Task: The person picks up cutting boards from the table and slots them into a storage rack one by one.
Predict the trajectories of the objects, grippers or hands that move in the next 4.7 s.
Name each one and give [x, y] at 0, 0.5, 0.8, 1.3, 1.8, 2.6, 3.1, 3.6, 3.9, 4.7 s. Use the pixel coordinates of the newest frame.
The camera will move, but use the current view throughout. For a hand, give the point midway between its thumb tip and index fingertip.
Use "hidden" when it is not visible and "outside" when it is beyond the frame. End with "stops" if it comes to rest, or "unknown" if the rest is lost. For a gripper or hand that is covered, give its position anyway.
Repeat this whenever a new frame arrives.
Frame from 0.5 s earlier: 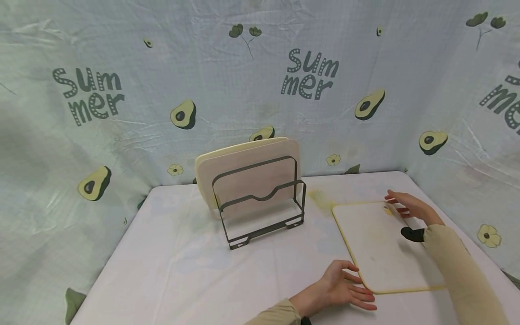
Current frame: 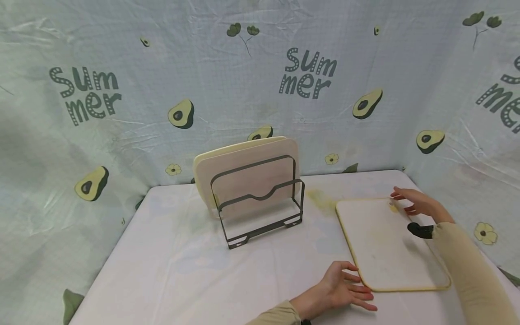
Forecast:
white cutting board with yellow rim: [389, 243] [384, 243] [376, 239] [365, 228] [354, 226] [332, 218] [323, 207] [307, 198] [293, 189] [261, 160]
left hand: [358, 276] [350, 271] [334, 259] [316, 241] [299, 232] [274, 219] [263, 205] [248, 193] [232, 183] [196, 149]
right hand: [389, 192] [390, 195] [393, 195] [397, 189] [393, 195] [379, 205] [371, 199] [360, 196] [347, 191] [319, 168]

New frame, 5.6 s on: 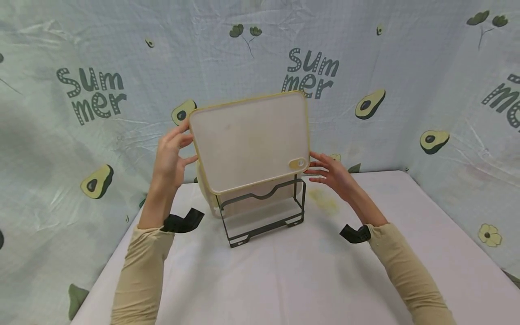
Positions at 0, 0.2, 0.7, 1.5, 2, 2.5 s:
white cutting board with yellow rim: [251, 143] [252, 148] [249, 152] [252, 169] [254, 181] [255, 187]
left hand: [188, 127] [191, 133] [187, 143] [195, 161] [199, 178] [204, 185]
right hand: [311, 154] [310, 157] [307, 159] [304, 175] [304, 184] [304, 190]

